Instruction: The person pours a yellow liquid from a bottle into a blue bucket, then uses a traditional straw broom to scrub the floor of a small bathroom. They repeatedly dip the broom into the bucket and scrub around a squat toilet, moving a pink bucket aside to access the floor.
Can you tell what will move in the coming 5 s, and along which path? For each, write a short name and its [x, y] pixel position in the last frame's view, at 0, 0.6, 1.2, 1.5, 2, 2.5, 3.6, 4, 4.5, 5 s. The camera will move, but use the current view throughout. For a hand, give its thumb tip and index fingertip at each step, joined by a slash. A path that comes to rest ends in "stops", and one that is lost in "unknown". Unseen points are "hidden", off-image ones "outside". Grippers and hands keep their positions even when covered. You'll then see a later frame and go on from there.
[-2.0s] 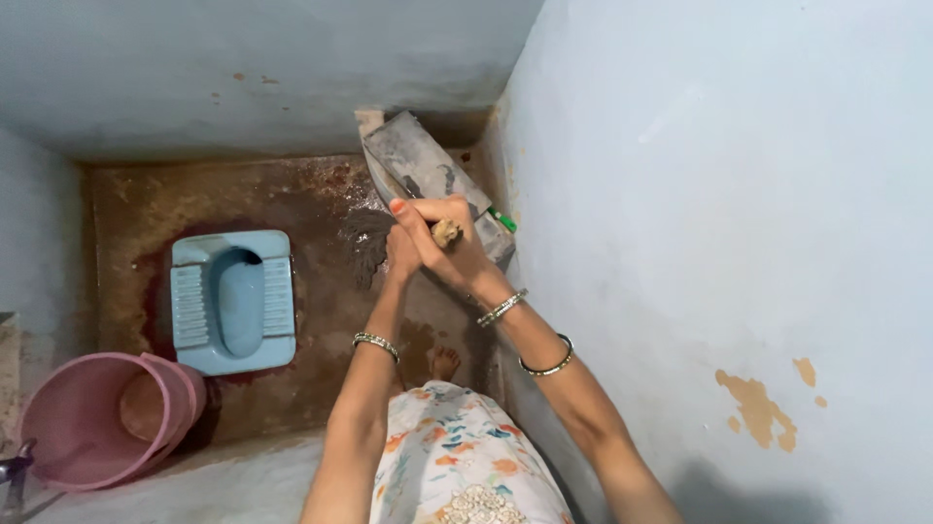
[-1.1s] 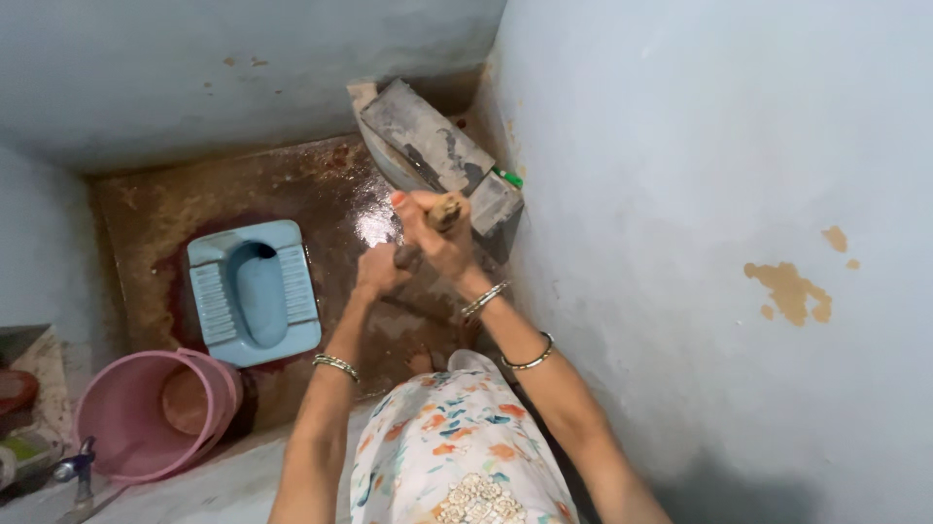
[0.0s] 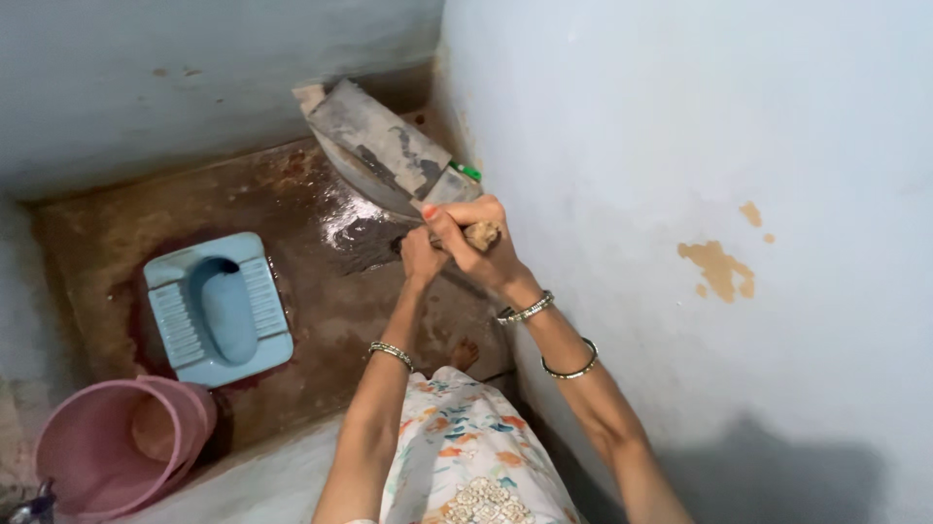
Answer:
wooden-handled mop: [436, 243] [487, 254] [410, 231] [357, 205] [315, 151] [281, 120] [3, 179] outside [130, 104] [158, 95]
left hand: [453, 236]/[441, 232] [507, 249]/[494, 243] [426, 239]/[419, 226] [375, 216]/[374, 202] [341, 157]/[337, 157] [318, 132]/[318, 130] [79, 185]/[70, 202] [88, 164]/[85, 163] [204, 108]/[225, 121] [251, 126]/[248, 112]
right hand: [431, 210]/[449, 244] [503, 230]/[516, 268] [414, 205]/[435, 237] [349, 186]/[366, 215] [306, 129]/[326, 162] [249, 76]/[274, 102] outside outside outside/[2, 48] outside/[25, 20]

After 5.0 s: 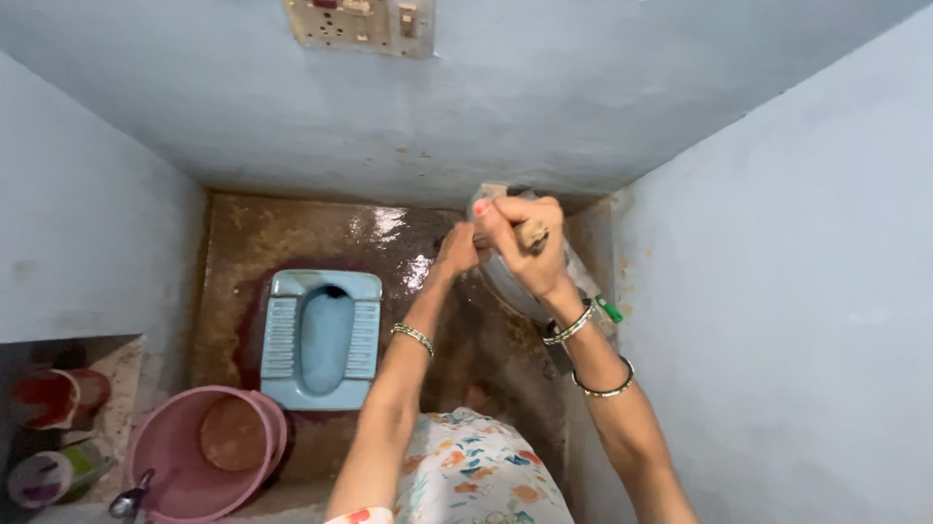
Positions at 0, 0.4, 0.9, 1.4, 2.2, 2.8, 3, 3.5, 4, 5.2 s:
wooden-handled mop: [478, 240] [393, 225] [262, 211] [241, 218] [178, 291] [178, 240] [210, 212] [330, 204] [448, 232] [491, 325]
left hand: [491, 250]/[490, 235] [411, 243]/[410, 235] [281, 229]/[284, 211] [267, 234]/[272, 217] [221, 284]/[213, 285] [230, 220]/[236, 235] [253, 208]/[257, 208] [341, 193]/[363, 197] [467, 223]/[467, 226] [489, 326]/[478, 323]
right hand: [482, 201]/[508, 235] [383, 167]/[421, 211] [247, 184]/[273, 217] [202, 167]/[236, 202] [76, 236]/[140, 259] [85, 235]/[131, 250] [145, 202]/[198, 218] [295, 193]/[340, 216] [448, 223]/[478, 250] [506, 266]/[524, 303]

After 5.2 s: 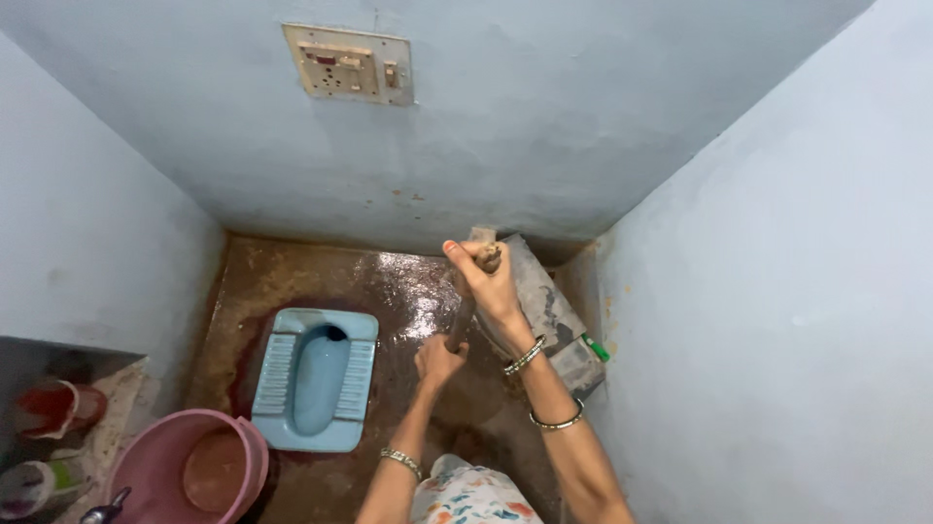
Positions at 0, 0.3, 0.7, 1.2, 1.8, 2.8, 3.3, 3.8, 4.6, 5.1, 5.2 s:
wooden-handled mop: [458, 329] [463, 311] [448, 266] [454, 272] [453, 331] [487, 261] [496, 296] [498, 362] [428, 411] [355, 481] [337, 493]
left hand: [466, 347]/[457, 345] [468, 323]/[461, 324] [454, 260]/[449, 271] [462, 284]/[450, 277] [456, 352]/[445, 350] [493, 250]/[488, 263] [512, 288]/[500, 286] [505, 365]/[494, 360] [436, 401]/[428, 406] [368, 449]/[366, 453] [353, 458]/[349, 463]
right hand: [451, 247]/[468, 281] [471, 236]/[480, 273] [455, 242]/[471, 269] [455, 226]/[474, 260] [458, 240]/[468, 271] [499, 218]/[517, 248] [500, 244]/[523, 273] [502, 318]/[518, 352] [409, 342]/[434, 371] [286, 471]/[331, 482] [264, 497]/[311, 504]

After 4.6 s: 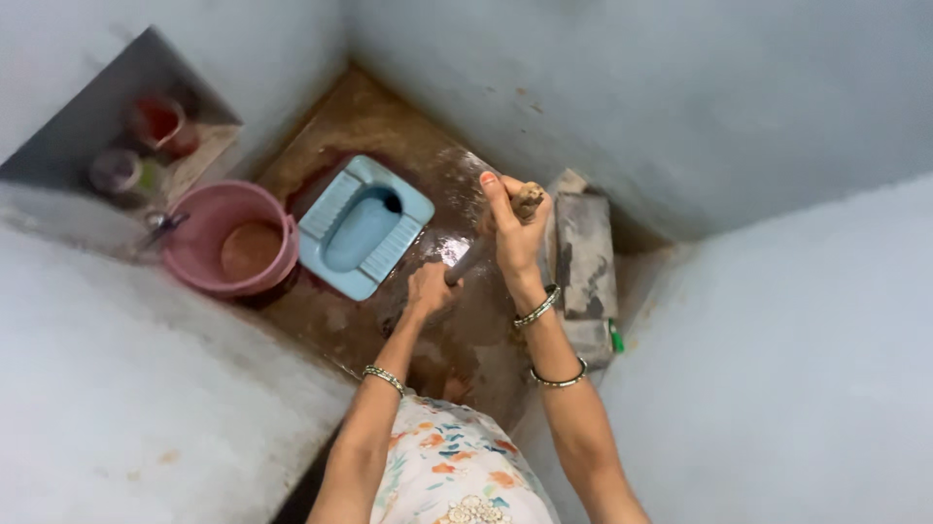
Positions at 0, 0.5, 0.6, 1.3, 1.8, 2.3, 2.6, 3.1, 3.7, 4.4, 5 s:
wooden-handled mop: [456, 271] [370, 284] [352, 285] [238, 272] [207, 248] [143, 244] [127, 243] [117, 238] [126, 245] [189, 285] [355, 283]
pink plastic bucket: [230, 240] [230, 240] [230, 240] [230, 240] [230, 240] [230, 240] [230, 240] [232, 237] [264, 233] [342, 227] [462, 240]
left hand: [460, 281]/[451, 282] [386, 282]/[382, 285] [371, 281]/[365, 284] [270, 266]/[270, 269] [222, 246]/[220, 266] [160, 233]/[181, 249] [136, 229]/[159, 244] [138, 230]/[161, 245] [143, 236]/[162, 248] [210, 269]/[223, 279] [366, 280]/[362, 283]
right hand: [489, 175]/[494, 216] [338, 211]/[365, 247] [311, 220]/[341, 254] [145, 225]/[194, 251] [108, 182]/[86, 160] [291, 224]/[282, 223] [285, 234]/[281, 237] [269, 238]/[268, 242] [294, 232]/[298, 235] [395, 228]/[400, 230] [509, 287]/[512, 290]

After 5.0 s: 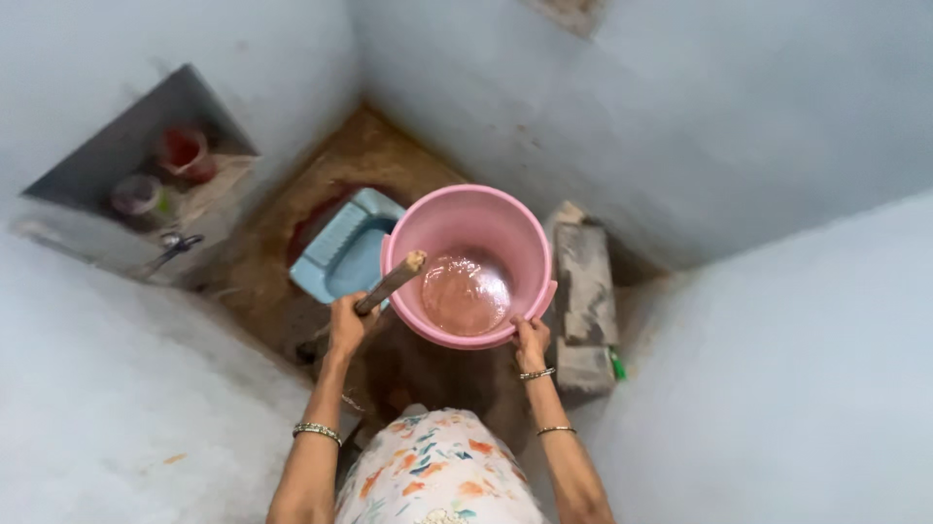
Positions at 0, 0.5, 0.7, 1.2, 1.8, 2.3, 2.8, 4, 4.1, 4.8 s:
wooden-handled mop: [364, 306] [441, 310] [448, 311] [450, 312] [448, 309] [451, 309] [440, 301] [249, 265] [237, 256] [176, 199]
pink plastic bucket: [468, 266] [595, 294] [620, 290] [624, 279] [625, 277] [618, 286] [610, 262] stops
left hand: [375, 304]/[371, 306] [444, 318]/[449, 304] [450, 318]/[455, 307] [454, 321]/[458, 308] [455, 318]/[458, 304] [455, 317]/[459, 303] [443, 310]/[445, 297] [288, 263]/[285, 277] [276, 255]/[275, 267] [223, 192]/[223, 201]
right hand: [513, 313]/[516, 316] [615, 353]/[621, 356] [640, 340]/[645, 354] [637, 323]/[642, 323] [644, 312]/[648, 312] [646, 312]/[648, 323] [583, 284]/[580, 282] [175, 183]/[223, 220] [154, 175]/[206, 210] [114, 161]/[158, 176]

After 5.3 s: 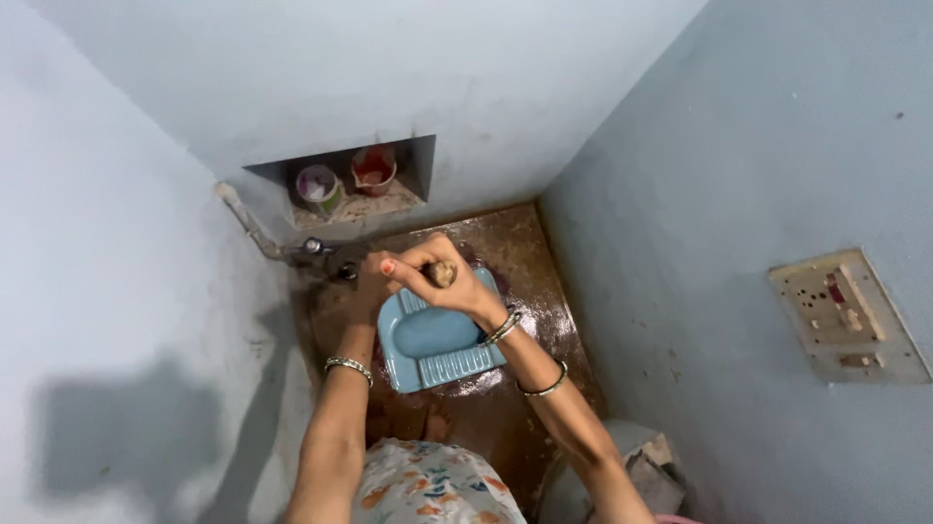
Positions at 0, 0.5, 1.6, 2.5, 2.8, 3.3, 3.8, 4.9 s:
wooden-handled mop: [383, 271] [478, 239] [491, 218] [373, 256] [375, 274] [376, 303] [424, 249] [494, 224]
left hand: [415, 273]/[403, 270] [503, 242]/[497, 237] [499, 231]/[493, 229] [387, 260]/[379, 252] [388, 274]/[384, 276] [390, 302]/[388, 305] [448, 242]/[443, 245] [514, 233]/[505, 230]
right hand: [385, 264]/[396, 287] [477, 226]/[491, 247] [516, 213]/[524, 231] [397, 228]/[405, 258] [399, 202]/[408, 243] [375, 201]/[400, 241] [410, 207]/[430, 240] [499, 192]/[532, 222]

